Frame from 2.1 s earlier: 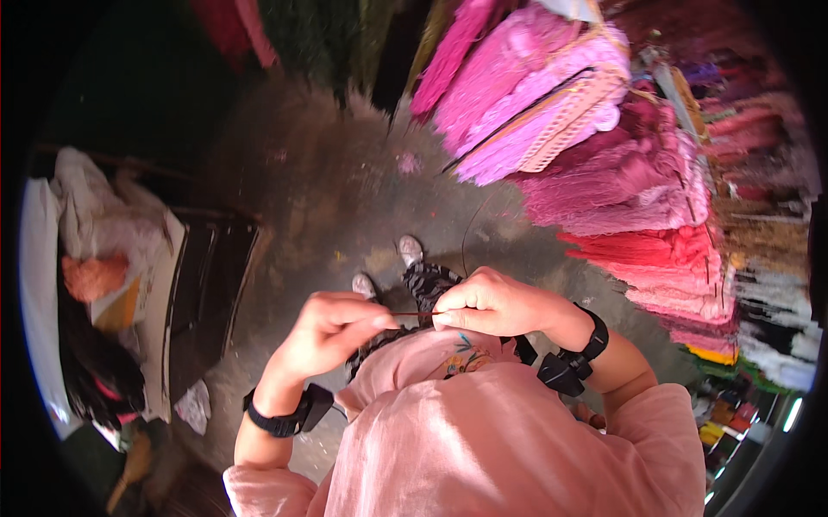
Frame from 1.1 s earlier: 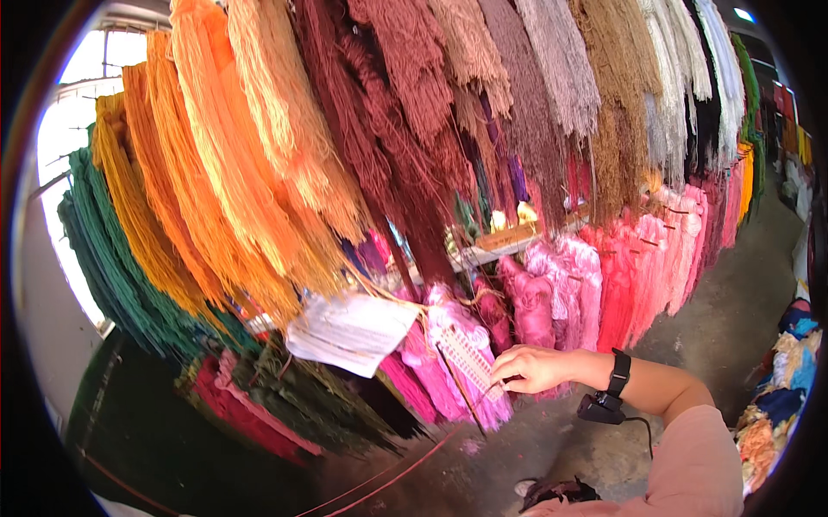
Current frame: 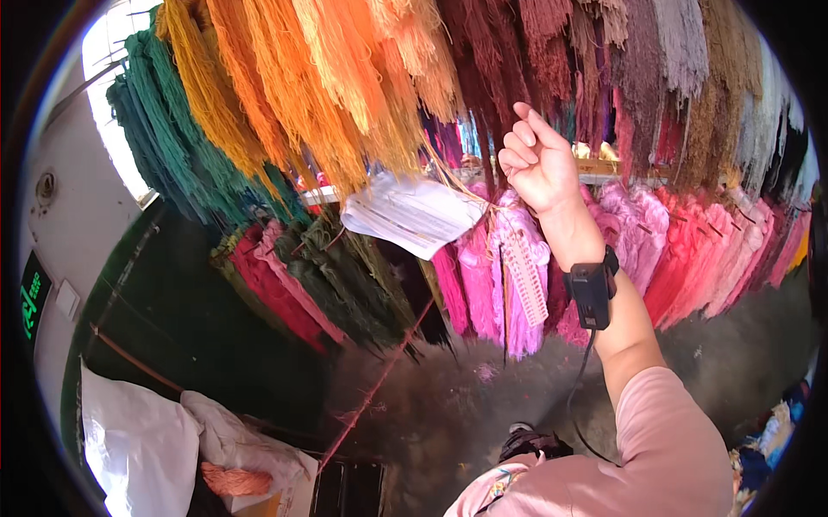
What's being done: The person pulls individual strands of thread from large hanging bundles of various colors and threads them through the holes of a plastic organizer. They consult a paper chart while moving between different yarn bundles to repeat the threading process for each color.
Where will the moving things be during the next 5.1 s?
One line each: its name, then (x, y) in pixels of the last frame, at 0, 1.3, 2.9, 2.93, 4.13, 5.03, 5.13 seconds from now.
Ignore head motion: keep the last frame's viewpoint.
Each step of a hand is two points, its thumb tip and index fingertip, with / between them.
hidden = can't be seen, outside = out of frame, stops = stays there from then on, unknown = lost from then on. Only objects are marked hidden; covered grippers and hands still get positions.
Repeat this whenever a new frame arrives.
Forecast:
dark red thread strands: (386, 372) (366, 386) hidden hidden hidden hidden hidden
left hand: outside outside (321, 387)/(319, 390) (339, 381)/(335, 382) (371, 357)/(364, 357) (376, 393)/(374, 393) (379, 402)/(381, 402)
right hand: (534, 112)/(520, 108) (532, 226)/(526, 229) (501, 6)/(497, 8) outside outside (543, 122)/(546, 120) (533, 200)/(535, 198)

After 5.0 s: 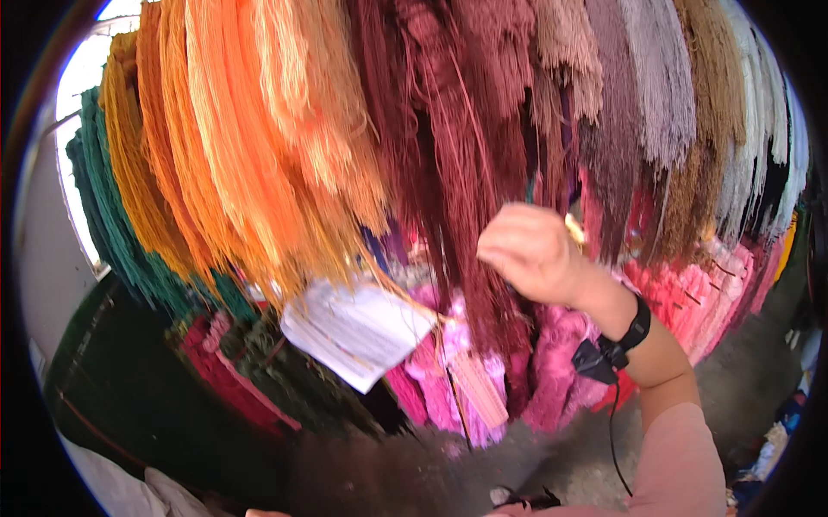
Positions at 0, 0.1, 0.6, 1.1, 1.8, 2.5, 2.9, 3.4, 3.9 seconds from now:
dark red thread strands: hidden hidden hidden hidden (424, 499) (412, 506) outside outside outside
left hand: outside outside outside outside (425, 471)/(437, 470) (403, 506)/(407, 508) (177, 503)/(180, 500) outside/(282, 514) outside
right hand: (487, 252)/(491, 249) (474, 344)/(476, 342) outside (554, 514)/(555, 516) (443, 460)/(439, 464) (399, 473)/(390, 474) (469, 503)/(468, 512) outside (468, 516)/outside

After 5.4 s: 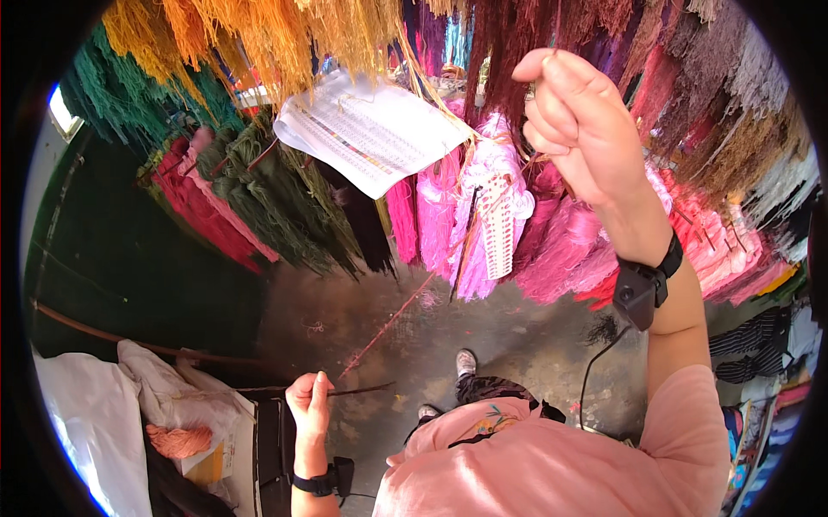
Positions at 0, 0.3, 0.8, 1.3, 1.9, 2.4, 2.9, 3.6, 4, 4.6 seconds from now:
dark red thread strands: (392, 321) (382, 288) (357, 253) (356, 236) (381, 304) (292, 80) (479, 35) (410, 147) (384, 203) hidden
left hand: (323, 375)/(329, 390) (295, 354)/(298, 371) (206, 327)/(214, 337) (180, 320)/(184, 326) (161, 305)/(165, 317) (147, 179)/(157, 188) (214, 147)/(208, 168) (141, 190)/(144, 204) (116, 216)/(120, 223) (475, 155)/(481, 138)
right hand: (561, 61)/(524, 74) (534, 65)/(520, 82) (528, 144)/(531, 134) (542, 119)/(549, 109) (564, 172)/(563, 165) outside outside/(702, 7) (623, 124)/(621, 124) (664, 163)/(663, 168) (569, 100)/(565, 105)

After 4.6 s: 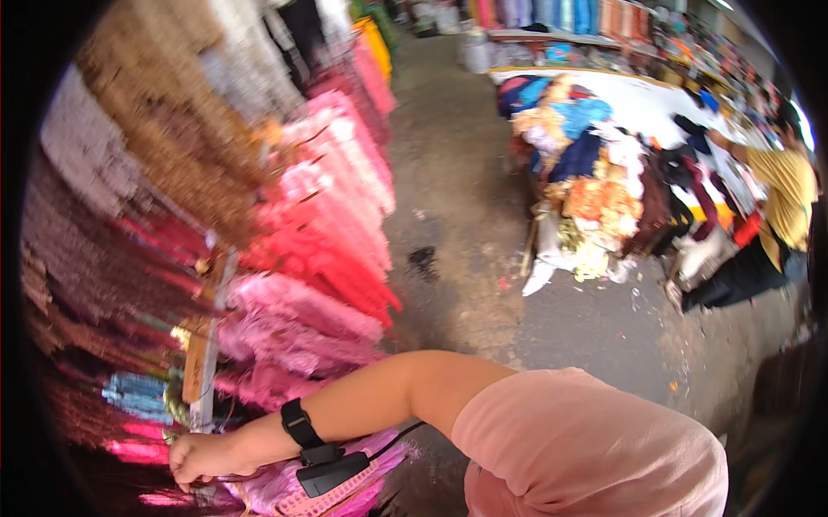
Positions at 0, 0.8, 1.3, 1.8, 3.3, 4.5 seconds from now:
dark red thread strands: hidden hidden (569, 418) (604, 410) outside outside
left hand: (259, 507)/(242, 498) (505, 476)/(499, 479) (534, 467)/(540, 467) (591, 446)/(582, 451) outside unknown
right hand: (187, 486)/(192, 487) (598, 347)/(593, 349) (648, 328)/(644, 332) (623, 336)/(618, 339) (180, 501)/outside outside

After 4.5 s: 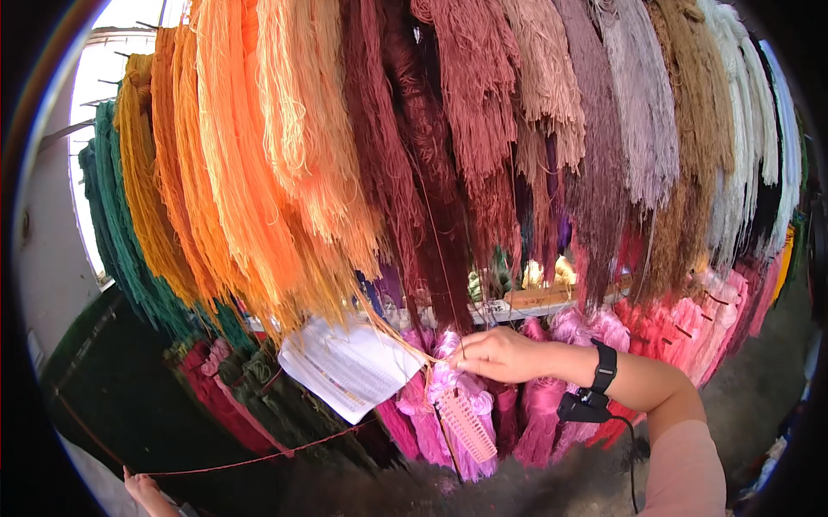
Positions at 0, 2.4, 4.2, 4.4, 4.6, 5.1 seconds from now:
dark red thread strands: (295, 450) hidden (196, 482) hidden hidden hidden
right hand: (464, 369)/(460, 363) outside (554, 374)/(549, 377) (580, 341)/(580, 338) (493, 295)/(496, 298) (462, 213)/(464, 213)

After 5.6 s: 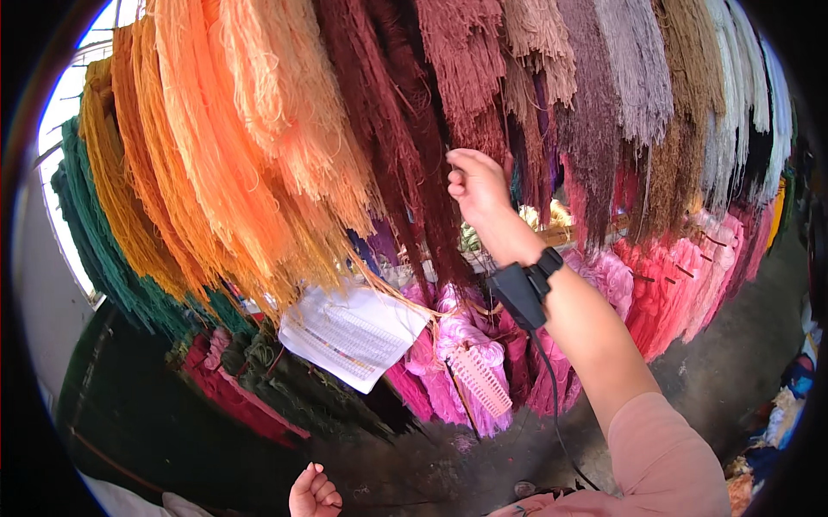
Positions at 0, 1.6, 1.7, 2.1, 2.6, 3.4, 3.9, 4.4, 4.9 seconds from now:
dark red thread strands: hidden hidden hidden (480, 493) outside (504, 508) (489, 515) (448, 510) (452, 504)
left hand: (311, 465)/(317, 471) (396, 473)/(403, 477) (414, 470)/(426, 474) (450, 480)/(464, 487) (501, 494)/(514, 496) (508, 495)/(514, 506) (481, 505)/outside (440, 514)/outside (437, 507)/(448, 511)
right hand: (453, 154)/(454, 153) outside outside (554, 470)/(556, 471) (534, 476)/(532, 477) (531, 469)/(530, 470) (488, 481)/(464, 499) (463, 512)/outside (473, 504)/(473, 513)

